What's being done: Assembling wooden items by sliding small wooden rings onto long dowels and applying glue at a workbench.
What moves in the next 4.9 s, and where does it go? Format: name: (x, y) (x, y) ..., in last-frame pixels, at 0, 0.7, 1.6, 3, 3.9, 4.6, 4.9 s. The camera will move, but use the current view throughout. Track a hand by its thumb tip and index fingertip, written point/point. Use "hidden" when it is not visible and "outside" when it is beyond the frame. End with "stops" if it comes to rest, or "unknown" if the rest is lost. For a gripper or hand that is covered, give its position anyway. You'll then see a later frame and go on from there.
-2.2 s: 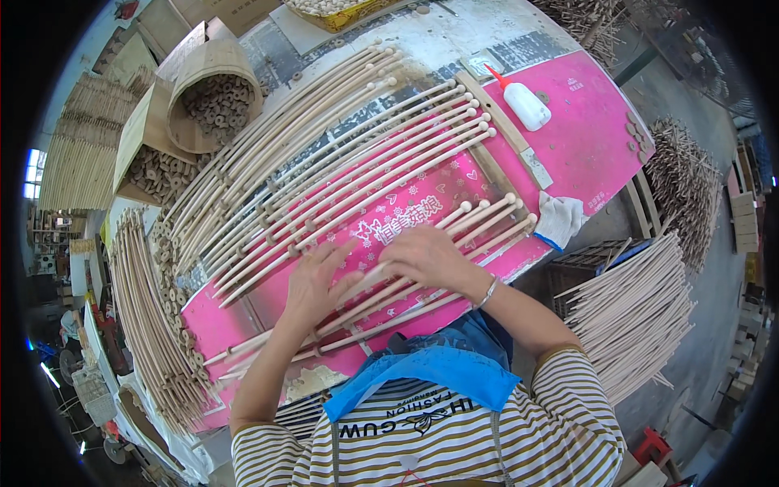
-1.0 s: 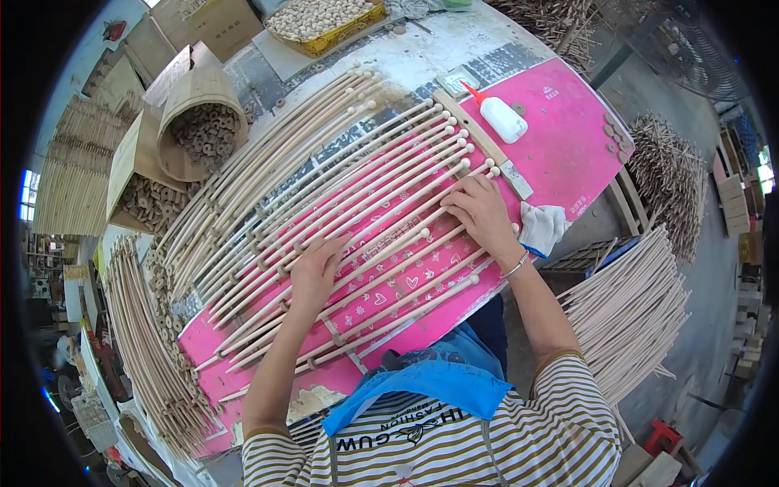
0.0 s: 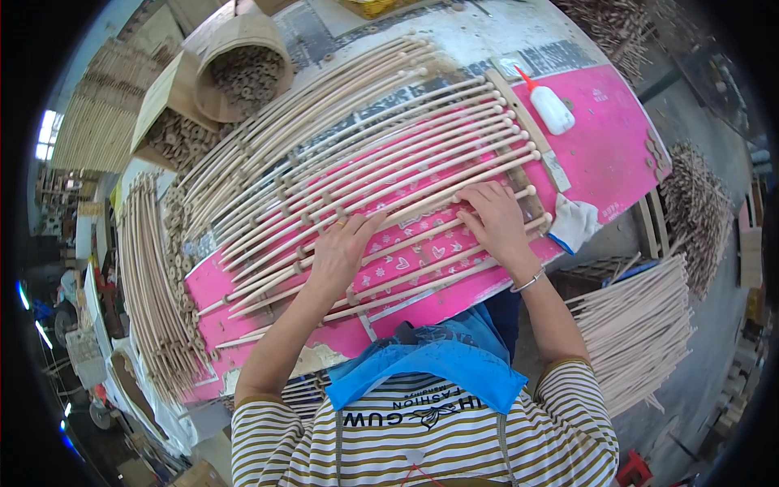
ball-tipped wooden dowel with ring: (363, 308) (363, 308) (390, 306) (405, 264) stops
ball-tipped wooden dowel with ring: (399, 281) (399, 281) (421, 272) (400, 250) stops
ball-tipped wooden dowel with ring: (324, 253) (390, 219) (392, 228) stops
left hand: (361, 242)/(380, 213) (372, 238)/(380, 214) (400, 295)/(414, 269) (372, 142)/(373, 120) (346, 152)/(346, 131) stops
right hand: (464, 215)/(463, 199) (543, 166)/(542, 160) (524, 235)/(524, 226) (505, 117)/(502, 113) (510, 130)/(510, 127) (525, 134)/(521, 130) (563, 172)/(570, 155)

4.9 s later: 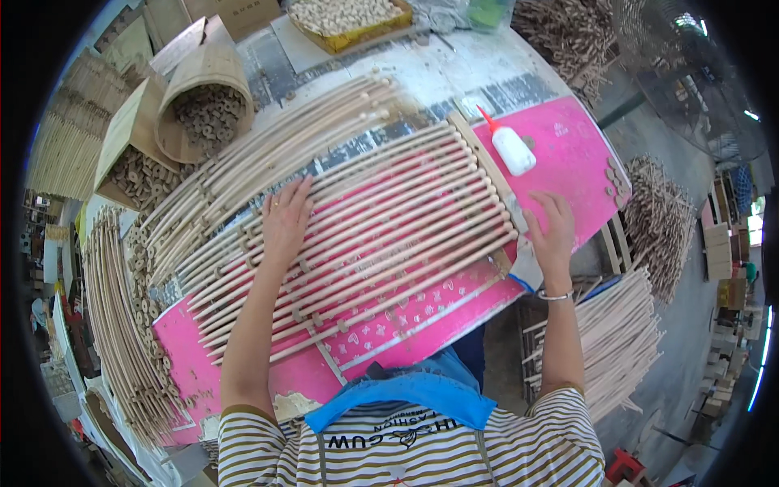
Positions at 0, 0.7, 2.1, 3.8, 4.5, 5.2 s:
white glue bottle with red nozzle: (511, 149) (511, 149) (474, 142) (477, 158) (480, 166) (485, 176)
white work glove with blue cuff: (526, 264) (548, 236) (561, 233) stops
left hand: (308, 203)/(307, 179) (325, 191)/(311, 165) unknown
right hand: (524, 211)/(530, 194) (549, 218)/(569, 188) (477, 152)/(489, 130) (478, 164)/(490, 144) (483, 171)/(494, 152) (488, 184)/(500, 164)

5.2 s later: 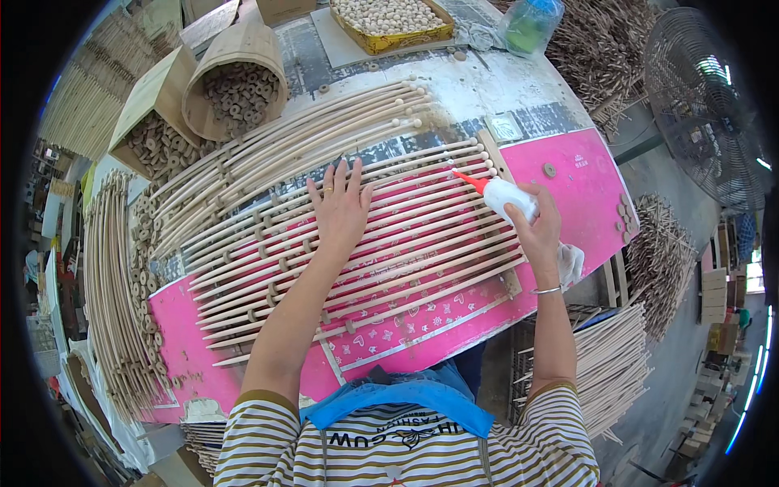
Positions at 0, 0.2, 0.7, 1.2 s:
white glue bottle with red nozzle: (508, 200) (514, 208) (514, 215) (512, 222)
right hand: (510, 207)/(524, 190) (516, 213)/(530, 196) (515, 221)/(530, 205) (514, 231)/(530, 214)

